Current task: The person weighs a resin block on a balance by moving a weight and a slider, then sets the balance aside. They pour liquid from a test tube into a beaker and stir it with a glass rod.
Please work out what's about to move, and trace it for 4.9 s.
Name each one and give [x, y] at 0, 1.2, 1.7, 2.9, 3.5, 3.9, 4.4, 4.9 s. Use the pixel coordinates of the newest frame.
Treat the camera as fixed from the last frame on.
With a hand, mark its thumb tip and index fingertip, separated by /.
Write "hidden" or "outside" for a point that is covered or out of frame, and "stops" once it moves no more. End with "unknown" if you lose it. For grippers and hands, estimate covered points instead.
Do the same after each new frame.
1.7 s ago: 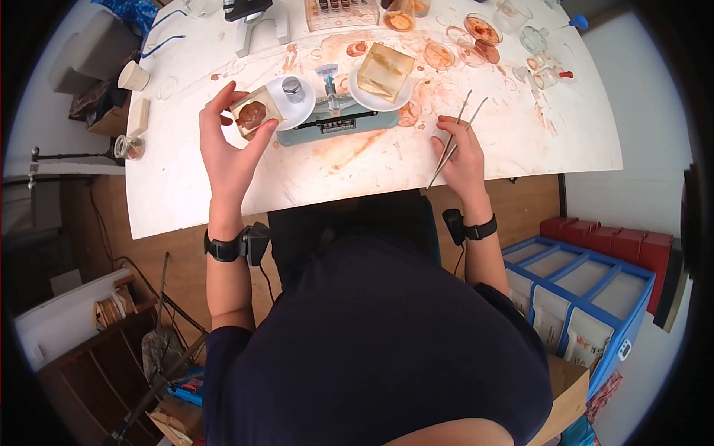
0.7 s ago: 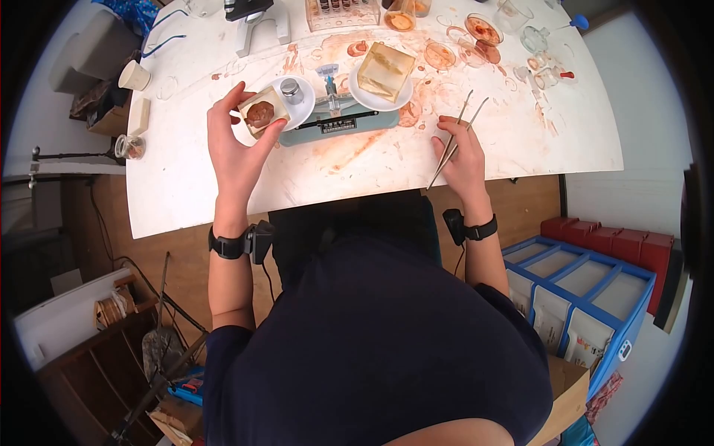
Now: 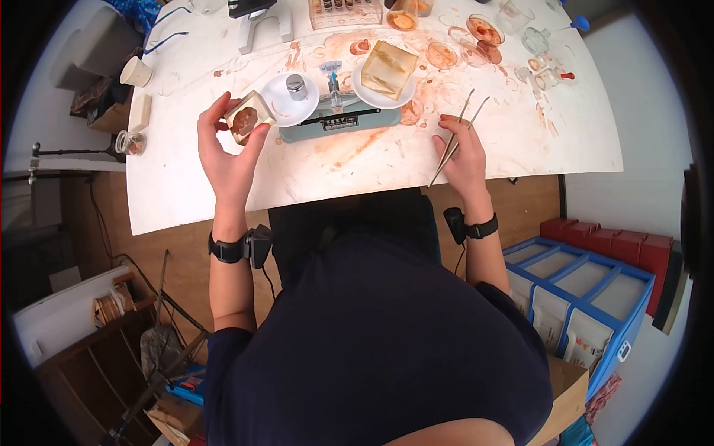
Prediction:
clear resin block with brown specimen: [248, 119] [328, 242] [377, 62] [376, 53] [506, 65] [568, 112] [576, 109] [575, 108]
yellowish resin block with pale specimen: [389, 69] [389, 69] [389, 69] [381, 73] [483, 68] [557, 114] [568, 110] [568, 109]
metal tweezers: [456, 139] [404, 199] [443, 92] [426, 80] [522, 103] [578, 128] [585, 122] [592, 127]
left hand: [264, 125]/[227, 95] [352, 248]/[321, 163] [223, 181]/[213, 166] unknown
right hand: [437, 137]/[443, 125] [361, 242]/[381, 219] [393, 81]/[421, 67] [385, 81]/[406, 54] [493, 81]/[519, 73] [562, 112]/[576, 115] [571, 109]/[583, 112] [577, 110]/[591, 113]

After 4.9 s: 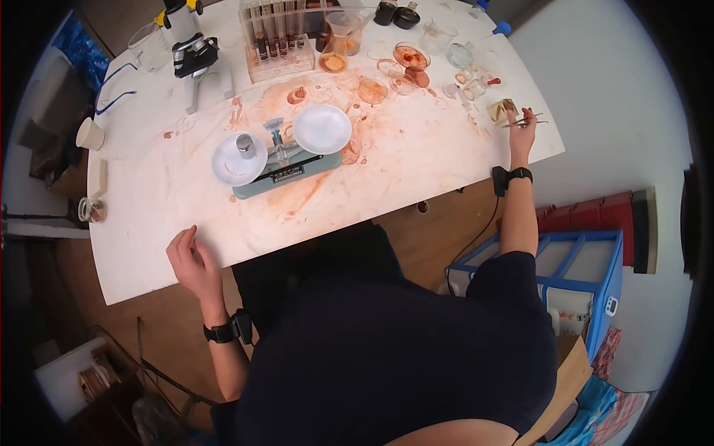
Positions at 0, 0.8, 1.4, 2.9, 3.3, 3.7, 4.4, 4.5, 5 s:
metal tweezers: [524, 122] [396, 168] [390, 162] [294, 188] [293, 186] stops
cylindrical metal weight: [245, 146] [245, 146] [245, 146] [245, 146] [245, 146] [245, 146] [243, 148] [243, 148] [231, 146]
left hand: [195, 240]/[193, 227] [216, 188]/[213, 174] [186, 232]/[178, 220] [186, 236]/[184, 226] stops
right hand: [508, 110]/[522, 109] [380, 162]/[378, 138] [398, 155]/[373, 141] [276, 189]/[269, 164] [276, 184]/[268, 163] [277, 180]/[270, 162] [277, 178]/[270, 162] [277, 179]/[271, 163] [271, 174]/[264, 158]

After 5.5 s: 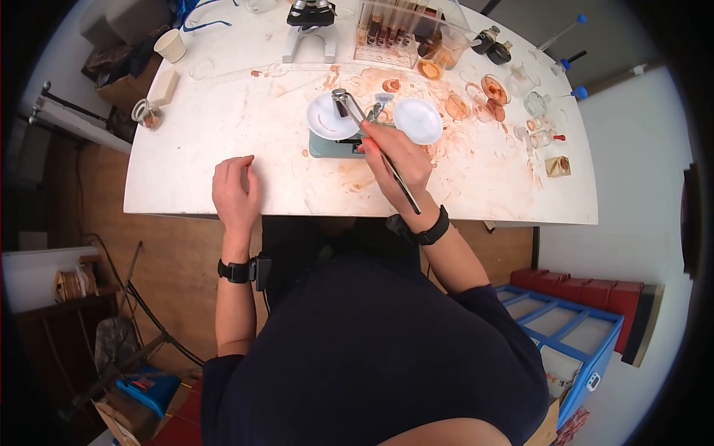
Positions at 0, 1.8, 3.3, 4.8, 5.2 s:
metal tweezers: [380, 151] [412, 163] [402, 128] [259, 47] [249, 63]
cylindrical metal weight: [341, 103] [349, 115] [321, 100] [254, 38] [255, 40]
left hand: [246, 169]/[249, 159] [250, 167]/[252, 160] [247, 168]/[250, 160] [237, 183]/[231, 165] [235, 186]/[227, 168]
right hand: [364, 143]/[367, 125] [423, 156]/[399, 135] [378, 117]/[362, 105] [247, 43]/[254, 38] [237, 62]/[247, 55]

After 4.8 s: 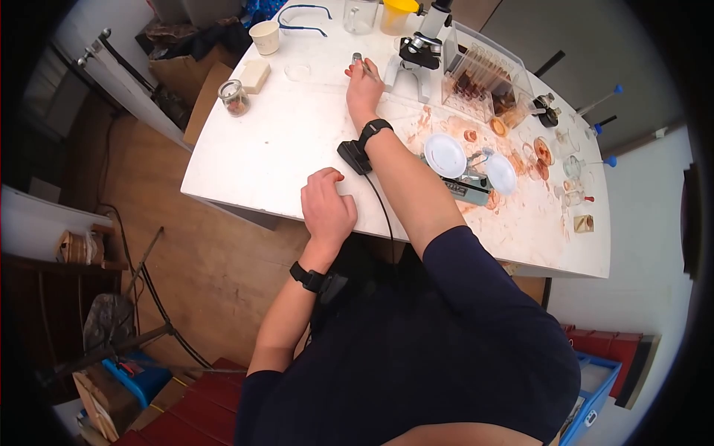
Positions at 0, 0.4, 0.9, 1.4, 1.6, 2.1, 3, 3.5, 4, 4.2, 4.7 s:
metal tweezers: [366, 69] [358, 81] [316, 78] [310, 61] [311, 49] [308, 27] [307, 26] outside [556, 66] [629, 153] [569, 234]
left hand: [337, 194]/[339, 176] [335, 196]/[335, 177] [336, 196]/[337, 181] [338, 194]/[342, 184] [339, 194]/[342, 183] [338, 194]/[342, 182] [340, 194]/[344, 183] [341, 193]/[346, 184] [342, 192]/[348, 183] [343, 189]/[348, 179] [327, 64]/[330, 48]
right hand: [357, 61]/[361, 58] [350, 77]/[355, 73] [302, 79]/[302, 75] [299, 62]/[298, 76] [301, 51]/[300, 62] [298, 31]/[298, 38] [297, 28]/[298, 38] outside [609, 53]/[564, 28] [651, 168]/[620, 120] [581, 243]/[569, 224]

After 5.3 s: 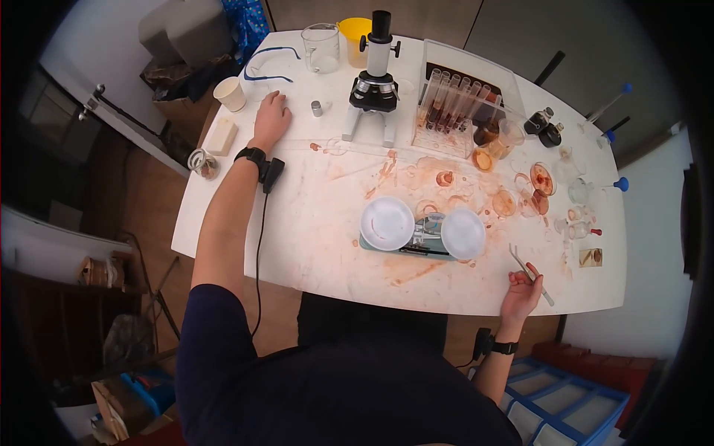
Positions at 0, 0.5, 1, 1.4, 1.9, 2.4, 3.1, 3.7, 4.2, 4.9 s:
metal tweezers: [531, 274] [527, 274] [527, 273] [525, 273] [525, 273] [524, 272] [523, 270] [516, 268] [511, 266] [508, 265]
left hand: [284, 109]/[282, 96] [276, 107]/[271, 97] [276, 117]/[269, 103] [301, 185]/[306, 158] [377, 261]/[386, 224] [380, 255]/[382, 225] [377, 267]/[375, 239] [304, 261]/[312, 267] [307, 268]/[315, 274] [311, 265]/[318, 271]
right hand: [544, 277]/[528, 262] [537, 273]/[521, 262] [535, 273]/[519, 260] [533, 271]/[518, 260] [532, 270]/[516, 258] [532, 269]/[514, 257] [530, 267]/[514, 257] [515, 261]/[506, 252] [508, 259]/[502, 251] [506, 258]/[499, 251]

